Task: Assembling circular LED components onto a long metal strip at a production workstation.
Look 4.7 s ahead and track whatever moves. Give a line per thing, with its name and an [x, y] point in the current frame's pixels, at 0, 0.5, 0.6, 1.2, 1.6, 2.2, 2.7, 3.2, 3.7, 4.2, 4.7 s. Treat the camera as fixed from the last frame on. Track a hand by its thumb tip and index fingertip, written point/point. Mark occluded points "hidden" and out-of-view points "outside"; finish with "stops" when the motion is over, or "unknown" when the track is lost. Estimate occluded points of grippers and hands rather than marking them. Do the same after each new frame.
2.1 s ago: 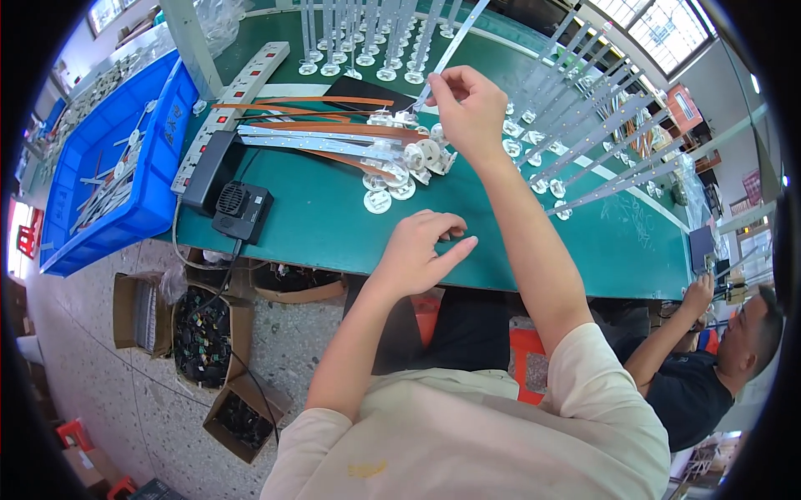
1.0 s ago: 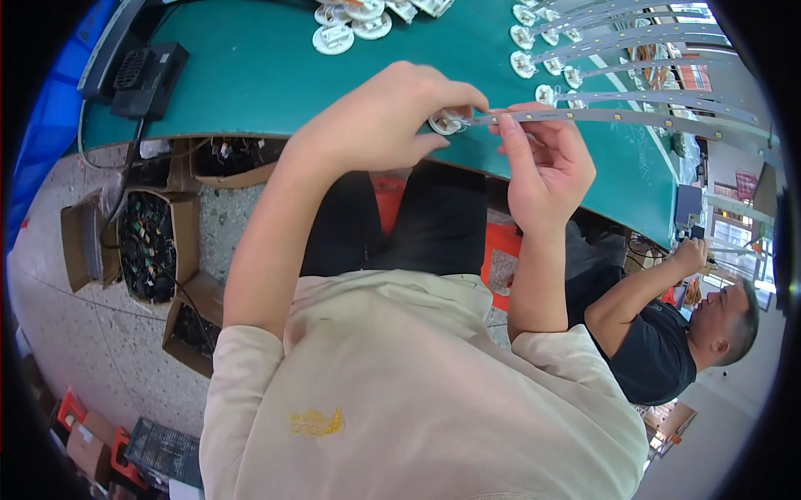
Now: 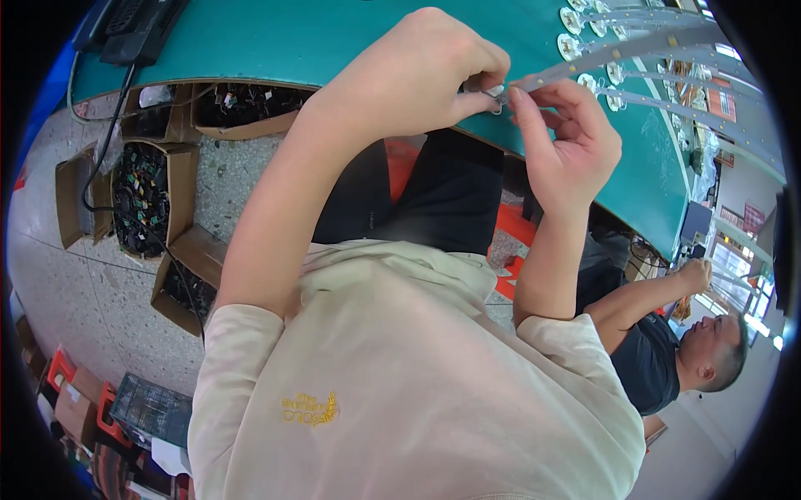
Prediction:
LED strip with round white base: [613, 52] [624, 74] [622, 86] [620, 87] [624, 104] [617, 91] [614, 93] [622, 73] [733, 240] [705, 174] [695, 137]
left hand: [492, 96]/[485, 83] [489, 98]/[503, 78] [490, 94]/[513, 65] [487, 96]/[513, 59] [489, 93]/[509, 55] [480, 89]/[499, 56] [480, 83]/[497, 59] [492, 91]/[509, 41] outside [442, 1]/[467, 18] [460, 24]/[472, 27]
right hand: [516, 90]/[530, 80] [523, 90]/[535, 84] [530, 88]/[543, 82] [527, 87]/[546, 79] [519, 89]/[527, 76] [520, 81]/[525, 78] [516, 82]/[520, 77] [516, 75]/[520, 75] [624, 133]/[630, 122] [649, 131]/[649, 130] [635, 101]/[636, 103]

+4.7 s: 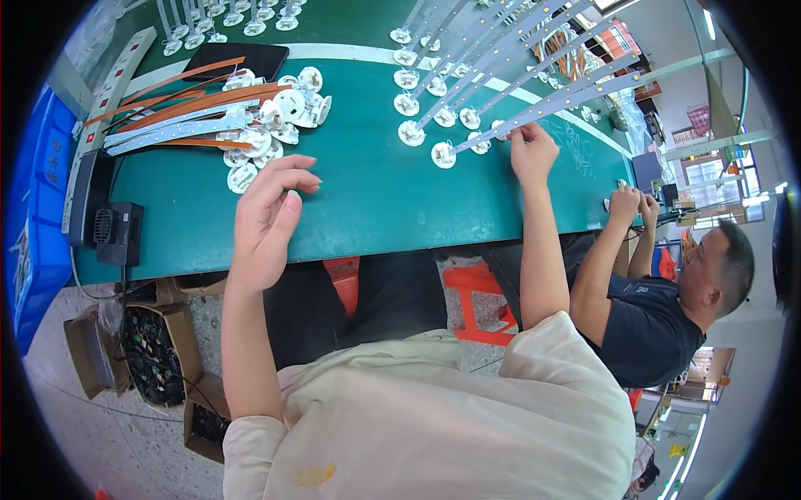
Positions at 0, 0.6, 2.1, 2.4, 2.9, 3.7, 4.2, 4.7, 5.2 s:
LED strip with round white base: [576, 115] [571, 121] [561, 120] [560, 122] [562, 108] [562, 108] [562, 108] hidden hidden
orange-backed LED strip with round white base: [175, 77] [175, 77] [175, 77] [175, 77] [175, 77] [175, 77] [168, 81] [181, 42] [336, 74]
left hand: [299, 193]/[315, 182] [304, 201]/[314, 185] [305, 207]/[308, 186] [306, 206]/[310, 185] [306, 207]/[310, 189] [329, 209]/[323, 187] [330, 203]/[323, 183] [330, 200]/[326, 184] [317, 197]/[287, 175]
right hand: [512, 123]/[515, 124] [510, 125]/[516, 118] [509, 126]/[511, 124] [509, 127]/[510, 125] [524, 139]/[530, 135] [316, 222]/[323, 231] [230, 74]/[236, 55] [240, 53]/[251, 44] [298, 155]/[307, 140]

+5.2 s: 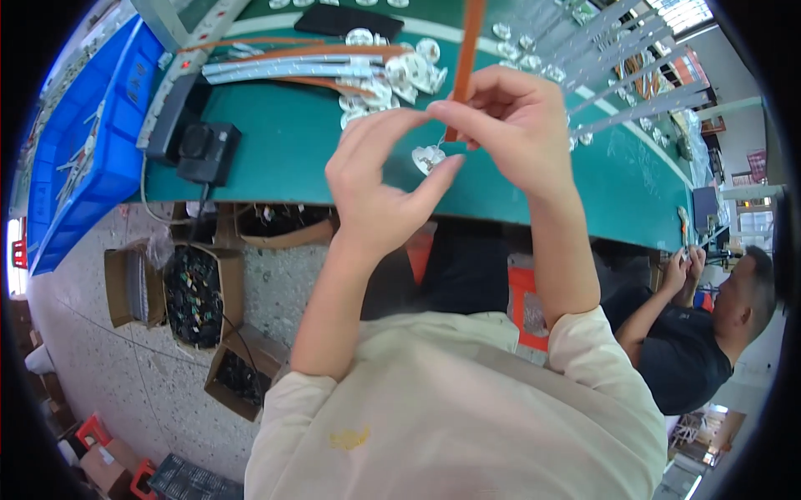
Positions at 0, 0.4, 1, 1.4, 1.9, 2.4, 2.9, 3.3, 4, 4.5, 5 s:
orange-backed LED strip with round white base: [468, 50] [587, 118] [601, 144] [590, 150] [566, 151] [564, 160] [549, 168] [547, 174] [543, 168] [536, 168] [534, 170]
left hand: [440, 149]/[419, 122] [504, 190]/[503, 177] [524, 189]/[525, 184] [507, 200]/[502, 175] [489, 194]/[512, 170] [486, 188]/[503, 162] [481, 189]/[496, 178] [485, 189]/[494, 179] [484, 197]/[497, 177] [484, 194]/[497, 173] [480, 193]/[489, 174]
right hand: [436, 106]/[445, 96] [515, 154]/[513, 141] [538, 172]/[537, 158] [539, 164]/[543, 160] [508, 170]/[510, 167] [512, 175]/[515, 166] [516, 176]/[519, 166] [513, 181]/[517, 170] [506, 178]/[510, 169] [503, 179]/[506, 170] [500, 179]/[503, 171]

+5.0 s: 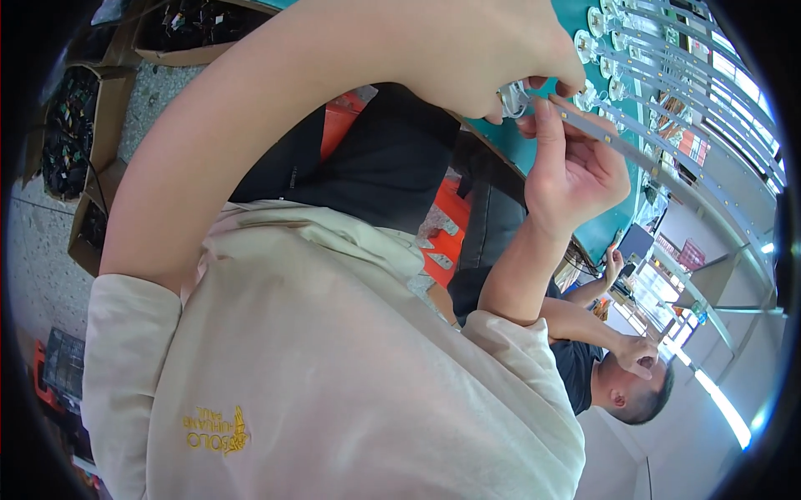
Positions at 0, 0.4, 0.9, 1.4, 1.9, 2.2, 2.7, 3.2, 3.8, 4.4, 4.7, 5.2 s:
orange-backed LED strip with round white base: [657, 169] [657, 165] [669, 168] [714, 224] [734, 345] [717, 320] [689, 174] [682, 168] [709, 193] hidden hidden hidden
left hand: [501, 96]/[532, 83] [512, 94]/[526, 86] [513, 103]/[529, 81] [512, 144]/[555, 89] [560, 268]/[595, 211] [534, 130]/[564, 82] [455, 20]/[462, 3] [444, 18]/outside [477, 31]/[492, 14] outside outside outside
right hand: [540, 100]/[552, 95] [537, 97]/[549, 93] [536, 95]/[546, 91] [574, 120]/[582, 114] [649, 242]/[650, 238] [648, 229]/[647, 226] [631, 132]/[628, 131] [621, 121]/[619, 120] [549, 156]/[557, 163] unknown

